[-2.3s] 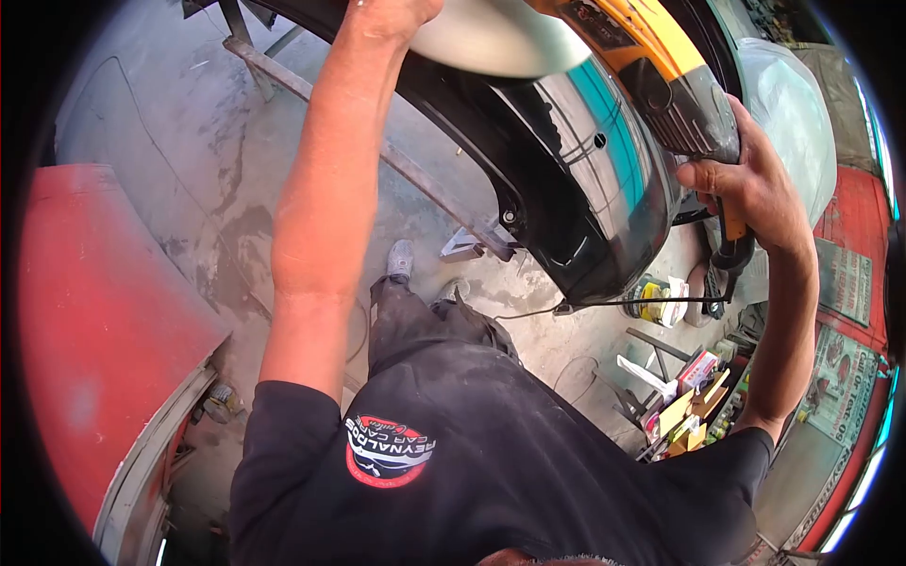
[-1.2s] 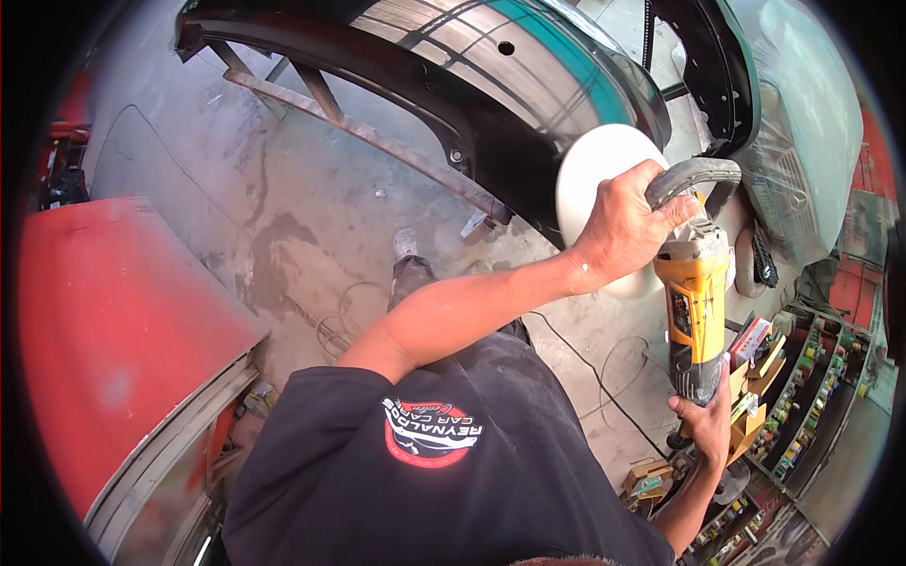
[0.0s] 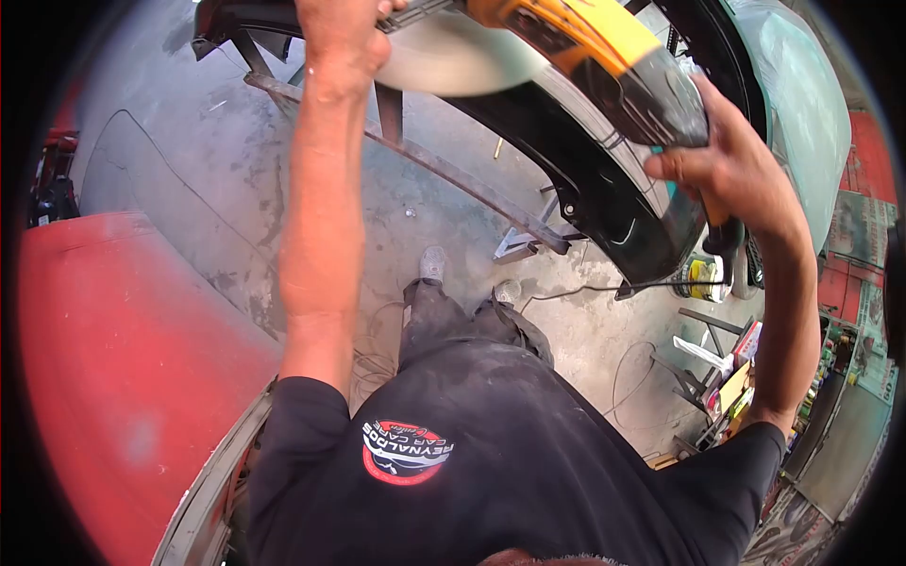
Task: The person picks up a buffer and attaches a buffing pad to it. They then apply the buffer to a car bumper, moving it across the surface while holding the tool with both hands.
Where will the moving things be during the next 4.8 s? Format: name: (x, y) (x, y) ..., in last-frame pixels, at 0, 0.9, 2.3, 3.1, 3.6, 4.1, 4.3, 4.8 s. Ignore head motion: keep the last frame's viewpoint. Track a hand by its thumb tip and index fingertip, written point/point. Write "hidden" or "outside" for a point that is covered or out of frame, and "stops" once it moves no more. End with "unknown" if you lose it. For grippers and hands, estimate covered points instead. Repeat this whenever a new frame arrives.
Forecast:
yellow electric buffer with white pad: (583, 35) (718, 309) (634, 154) (716, 381) (755, 362) (792, 292) (804, 285) (817, 268)
left hand: outside (737, 262)/(716, 250) outside (769, 349)/(769, 335) (789, 326)/(781, 316) (814, 240)/(805, 232) (825, 228)/(816, 219) (841, 206)/(831, 205)
right hand: (648, 167)/(654, 99) (686, 400)/(716, 356) (608, 366)/(689, 265) (639, 432)/(669, 411) (705, 435)/(716, 417) (763, 384)/(774, 357) (779, 384)/(786, 354) (802, 373)/(809, 330)

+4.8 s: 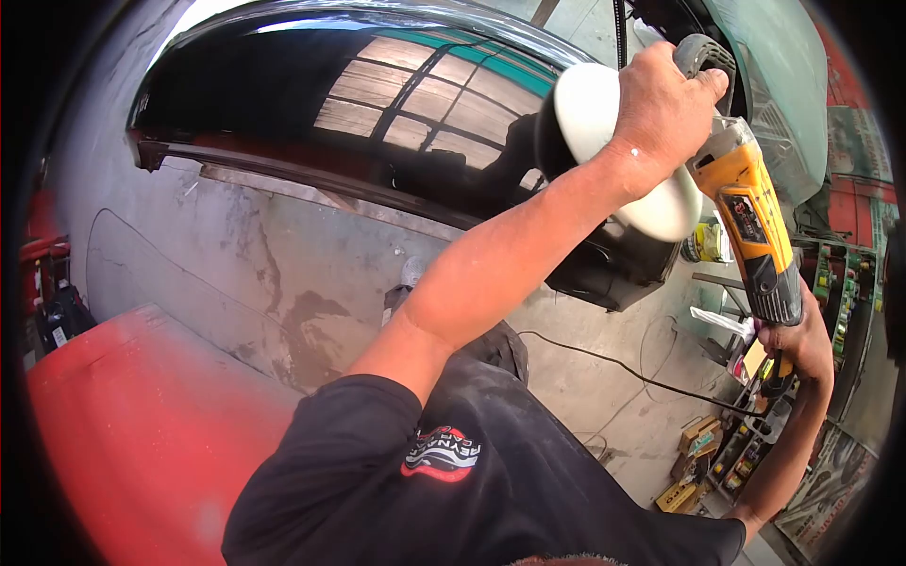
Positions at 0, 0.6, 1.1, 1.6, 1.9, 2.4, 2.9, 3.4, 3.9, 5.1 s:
yellow electric buffer with white pad: (733, 184) (693, 101) (533, 13) outside (685, 65) (754, 174) (626, 13) outside (701, 78) outside
left hand: (715, 74)/(703, 84) outside unknown
right hand: (765, 337)/(772, 272) (786, 304)/(773, 229) (786, 343)/(776, 250) (763, 203)/(729, 150) (787, 245)/(768, 193) (800, 317)/(790, 265) (773, 187)/(744, 139) (604, 1)/outside (779, 230)/(763, 202) (747, 126)/(715, 93)

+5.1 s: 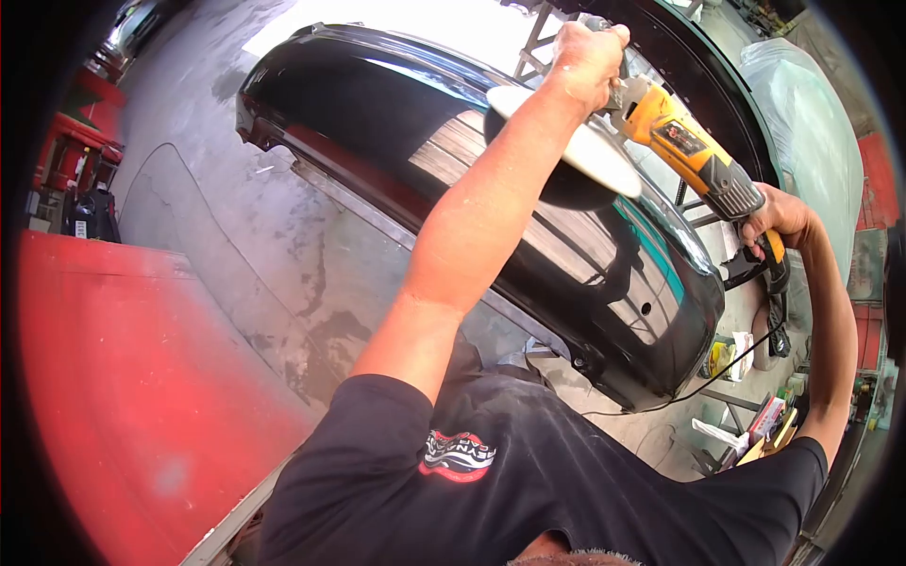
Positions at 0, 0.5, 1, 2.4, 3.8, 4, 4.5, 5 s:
yellow electric buffer with white pad: (665, 127) (528, 32) (646, 110) (662, 160) (719, 348) (712, 350) (565, 468) (375, 460)
left hand: (627, 34)/(620, 48) outside (599, 17)/(598, 26) (599, 29)/(594, 42) (723, 271)/(700, 257) (710, 286)/(696, 269) (490, 380)/(497, 350) (186, 327)/(199, 341)
right hand: (746, 238)/(732, 215) (625, 102)/(631, 105) (720, 220)/(709, 208) (750, 339)/(744, 268) (716, 461)/(735, 412) (714, 468)/(742, 420) outside/(634, 523) (472, 527)/(514, 486)

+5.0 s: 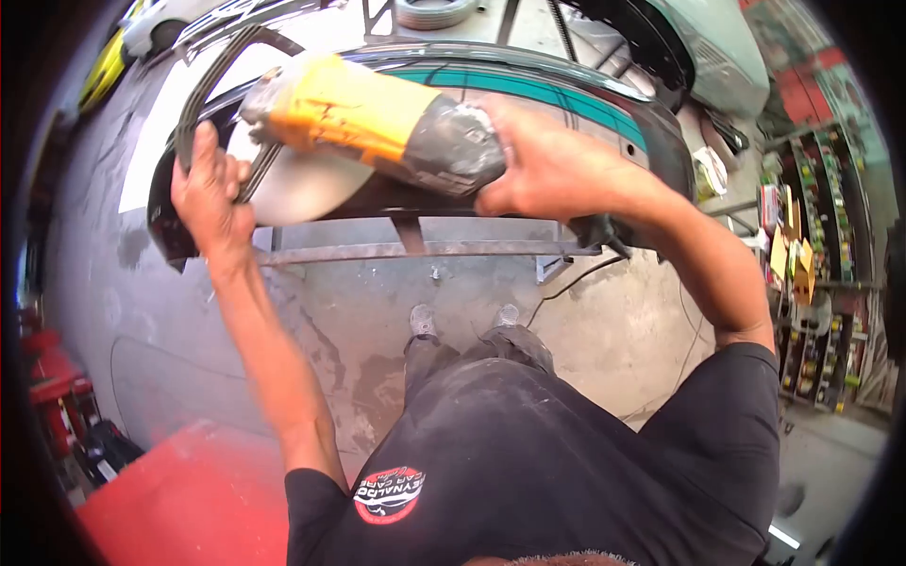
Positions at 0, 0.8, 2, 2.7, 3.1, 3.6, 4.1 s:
yellow electric buffer with white pad: (347, 116) (635, 114) (578, 102) (576, 106) (560, 114) (657, 158) (641, 126)
left hand: (206, 120)/(212, 134) (607, 41)/(590, 40) (533, 21)/(516, 21) (523, 19)/(511, 23) (500, 36)/(487, 33) (648, 84)/(633, 82) (614, 54)/(600, 54)
right hand: (493, 197)/(481, 129) (660, 246)/(663, 204) (602, 243)/(615, 190) (598, 240)/(613, 189) (592, 253)/(602, 196) (649, 280)/(663, 246) (655, 262)/(666, 225)

